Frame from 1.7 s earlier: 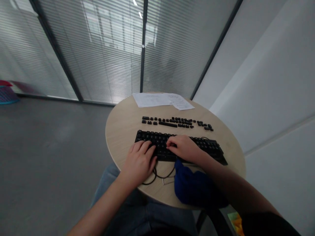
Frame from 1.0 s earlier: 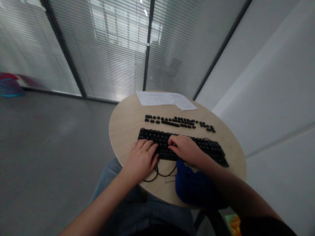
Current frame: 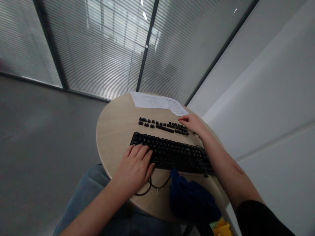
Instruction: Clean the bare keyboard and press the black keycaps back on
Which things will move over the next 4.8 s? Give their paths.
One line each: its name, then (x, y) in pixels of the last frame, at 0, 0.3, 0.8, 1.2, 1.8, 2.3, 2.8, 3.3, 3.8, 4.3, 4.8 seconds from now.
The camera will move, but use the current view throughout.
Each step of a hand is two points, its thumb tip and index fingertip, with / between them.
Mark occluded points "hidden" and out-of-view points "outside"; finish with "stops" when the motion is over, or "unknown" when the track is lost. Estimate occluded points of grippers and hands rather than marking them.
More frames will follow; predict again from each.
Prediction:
wider black keycap: (170, 123) (170, 123) (170, 119) (164, 135) (161, 159) (160, 158) (161, 161) hidden hidden hidden hidden
left hand: (152, 161)/(152, 152) (152, 161)/(153, 151) (153, 162)/(154, 151) (152, 158)/(155, 147) (157, 163)/(161, 155) (156, 162)/(159, 156) (159, 163)/(158, 158) (150, 158)/(151, 150) (141, 149)/(141, 144) (141, 150)/(140, 145) (138, 150)/(140, 147)
right hand: (180, 121)/(178, 121) (174, 122)/(173, 121) (171, 119)/(171, 120) (165, 136)/(163, 138) (161, 160)/(160, 162) (163, 157)/(161, 157) (162, 165)/(161, 159) (173, 152)/(170, 147) (172, 154)/(170, 152) (171, 155)/(169, 155) (186, 144)/(182, 141)

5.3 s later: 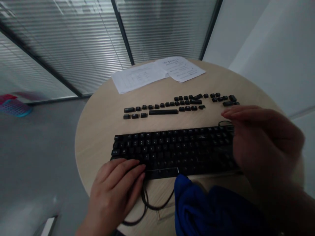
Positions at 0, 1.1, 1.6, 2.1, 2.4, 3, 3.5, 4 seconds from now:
small black keycap: (176, 98) (176, 98) (173, 95) (174, 153) (174, 153) (175, 151) (176, 155) hidden
left hand: (138, 175)/(144, 169) (165, 174)/(164, 158) (163, 176)/(163, 165) (105, 175)/(117, 168) (82, 167)/(104, 170) (95, 160)/(104, 174) (96, 160)/(103, 175) (102, 160)/(108, 173)
right hand: (234, 120)/(230, 120) (177, 97)/(176, 95) (174, 96)/(172, 94) (177, 157)/(177, 157) (177, 155)/(179, 156) (178, 154)/(177, 155) (176, 158)/(177, 155) (195, 122)/(191, 119)

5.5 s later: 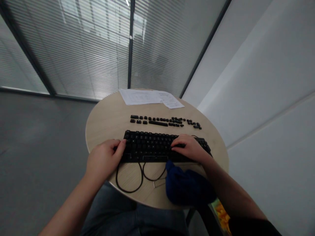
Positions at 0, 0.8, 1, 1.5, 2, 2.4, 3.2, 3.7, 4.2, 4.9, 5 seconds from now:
small black keycap: (173, 118) (173, 118) (173, 118) (173, 118) (173, 118) (173, 118) (173, 118) (177, 139) (173, 146) stops
right hand: (173, 149)/(172, 149) (170, 149)/(169, 151) (170, 148)/(170, 150) (171, 150)/(169, 152) (171, 151)/(170, 151) (180, 128)/(177, 128) (173, 118)/(172, 117) (178, 139)/(178, 139) (176, 148)/(175, 148) stops

